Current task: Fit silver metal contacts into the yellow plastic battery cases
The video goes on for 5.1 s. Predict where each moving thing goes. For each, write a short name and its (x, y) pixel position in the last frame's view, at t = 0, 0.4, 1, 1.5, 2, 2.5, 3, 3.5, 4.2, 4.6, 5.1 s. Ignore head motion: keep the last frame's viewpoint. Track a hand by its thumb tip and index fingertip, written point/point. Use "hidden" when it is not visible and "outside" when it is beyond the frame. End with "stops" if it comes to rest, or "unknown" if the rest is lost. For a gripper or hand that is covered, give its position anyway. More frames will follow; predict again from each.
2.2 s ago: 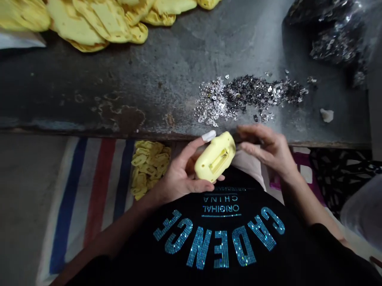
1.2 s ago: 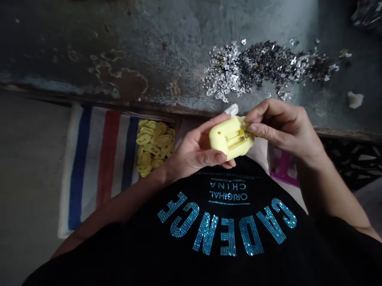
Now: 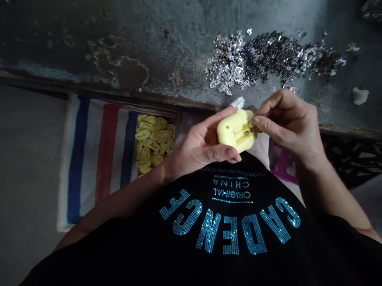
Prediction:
yellow plastic battery case: (237, 131) (239, 132) (239, 129) (239, 128) (239, 128) (258, 142) (264, 143) (134, 140) hidden hidden hidden
yellow plastic battery case: hidden hidden hidden hidden hidden hidden hidden hidden (185, 46) (240, 122) (241, 118)
left hand: (241, 151)/(243, 109) (244, 152)/(244, 109) (246, 155)/(244, 110) (243, 162)/(243, 109) (241, 160)/(243, 110) (262, 184)/(294, 133) (265, 187)/(272, 146) (141, 153)/(130, 145) (139, 69)/(148, 59) (235, 111)/(225, 113) (235, 105)/(222, 109)
right hand: (250, 123)/(253, 118) (251, 119)/(254, 117) (258, 128)/(253, 125) (257, 133)/(247, 124) (258, 131)/(252, 123) (263, 141)/(271, 108) (272, 142)/(301, 110) (179, 6)/outside (206, 24)/(219, 47) (303, 109)/(299, 110) (289, 96)/(288, 95)

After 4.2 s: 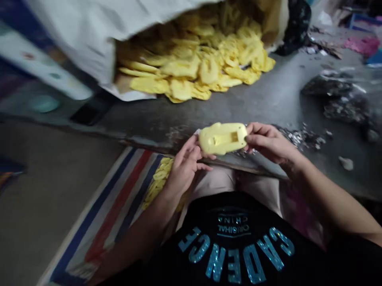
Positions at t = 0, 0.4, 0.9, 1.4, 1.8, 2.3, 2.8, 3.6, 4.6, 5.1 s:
yellow plastic battery case: (223, 138) (253, 177) (253, 174) (254, 175) (252, 174) (259, 173) (251, 174) (260, 178) (258, 181) (268, 188)
small silver metal contact: hidden hidden (285, 155) (292, 163) (300, 169) (300, 167) (296, 165) (289, 174) (278, 177) hidden
left hand: (198, 149)/(198, 138) (250, 170)/(242, 170) (250, 167)/(239, 167) (248, 168)/(241, 167) (249, 170)/(241, 166) (254, 180)/(245, 167) (251, 175)/(238, 165) (255, 175)/(247, 169) (254, 179)/(249, 174) (264, 214)/(261, 187)
right hand: (238, 138)/(241, 138) (300, 168)/(298, 168) (287, 157)/(287, 156) (293, 165)/(293, 168) (302, 169)/(302, 169) (298, 168)/(296, 164) (298, 167)/(294, 164) (290, 177)/(290, 176) (281, 182)/(275, 178) (276, 185)/(275, 173)

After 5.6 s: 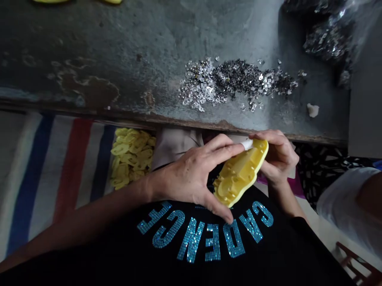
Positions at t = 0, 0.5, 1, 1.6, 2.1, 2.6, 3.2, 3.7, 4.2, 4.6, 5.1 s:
yellow plastic battery case: (241, 172) (208, 131) (209, 143) (177, 149) (181, 147) (188, 147) (191, 146) (192, 147) (192, 146) (195, 146) (198, 144)
small silver metal contact: hidden hidden hidden (221, 114) (222, 122) (231, 131) (237, 120) (236, 119) (237, 122) (234, 121) (244, 104)
left hand: (228, 222)/(260, 147) (205, 146)/(199, 131) (194, 153)/(195, 136) (169, 135)/(170, 139) (175, 133)/(174, 137) (182, 135)/(180, 138) (186, 132)/(183, 138) (186, 133)/(184, 138) (189, 133)/(185, 138) (190, 133)/(186, 137) (193, 126)/(191, 137)
right hand: (248, 155)/(258, 136) (224, 158)/(230, 135) (226, 149)/(224, 132) (229, 115)/(226, 114) (224, 122)/(220, 122) (233, 132)/(232, 132) (247, 123)/(245, 124) (238, 120)/(235, 120) (242, 121)/(240, 121) (235, 122)/(235, 122) (245, 108)/(244, 106)

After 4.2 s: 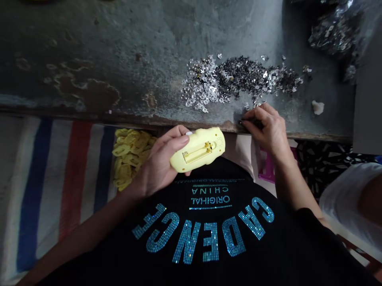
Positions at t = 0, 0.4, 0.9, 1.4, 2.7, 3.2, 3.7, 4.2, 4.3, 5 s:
yellow plastic battery case: (198, 149) (200, 149) (205, 147) (210, 149) (192, 140) (189, 141) (197, 146) (202, 151) (207, 153) (215, 155)
small silver metal contact: (241, 122) (238, 121) (248, 103) (229, 143) (241, 119) hidden hidden hidden (242, 156) (232, 147)
left hand: (195, 136)/(190, 140) (196, 136)/(191, 140) (199, 129)/(196, 140) (205, 140)/(202, 141) (177, 129)/(181, 133) (176, 131)/(177, 135) (180, 138)/(183, 139) (190, 143)/(191, 143) (197, 147)/(196, 145) (216, 153)/(207, 148)
right hand: (246, 121)/(243, 121) (239, 122)/(238, 121) (249, 108)/(248, 105) (229, 146)/(232, 145) (246, 121)/(241, 121) (238, 151)/(236, 153) (234, 149)/(231, 150) (236, 154)/(236, 155) (236, 153)/(239, 156) (232, 148)/(236, 151)

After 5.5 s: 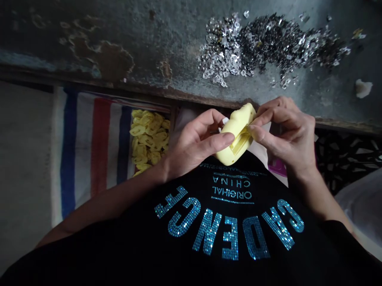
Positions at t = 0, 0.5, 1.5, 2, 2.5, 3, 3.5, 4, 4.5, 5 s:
yellow plastic battery case: (235, 134) (231, 131) (250, 133) (286, 150) (267, 131) (219, 128) (218, 121) (217, 114) (217, 115) (218, 108)
small silver metal contact: (248, 126) (248, 118) hidden hidden hidden hidden hidden hidden hidden hidden
small silver metal contact: hidden hidden hidden hidden hidden (274, 78) (264, 85) (262, 109) (262, 109) hidden
small silver metal contact: hidden hidden hidden hidden hidden hidden hidden hidden (262, 75) (259, 86)
left hand: (233, 133)/(226, 131) (233, 121)/(224, 124) (256, 156)/(244, 137) (268, 196)/(297, 133) (244, 172)/(261, 124) (200, 131)/(209, 109) (208, 120)/(213, 107) (193, 111)/(211, 100) (195, 112)/(210, 102) (197, 103)/(210, 94)
right hand: (246, 125)/(254, 132) (257, 126)/(248, 121) (252, 127)/(256, 102) (291, 147)/(303, 113) (269, 127)/(288, 95) (266, 87)/(265, 79) (265, 82)/(265, 88) (277, 86)/(276, 87) (267, 76)/(264, 79) (259, 87)/(261, 90)

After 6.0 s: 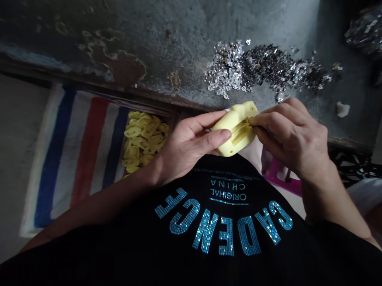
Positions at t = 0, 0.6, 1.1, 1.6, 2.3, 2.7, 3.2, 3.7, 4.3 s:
yellow plastic battery case: (235, 129) (236, 126) (264, 131) (279, 151) (130, 140) hidden hidden hidden hidden
yellow plastic battery case: outside outside outside outside outside outside (203, 16) (248, 144) (236, 125)
left hand: (235, 129)/(241, 114) (233, 124)/(238, 111) (257, 164)/(279, 125) (255, 192)/(291, 141) (130, 159)/(119, 144) (115, 142)/(108, 134) (141, 53)/(139, 25) (221, 150)/(220, 136) (216, 125)/(220, 114)
right hand: (254, 127)/(245, 130) (261, 127)/(255, 125) (262, 136)/(271, 104) (270, 146)/(309, 117) (207, 13)/(202, 5) outside outside/(238, 15) (276, 134)/(266, 144) (284, 97)/(279, 97)

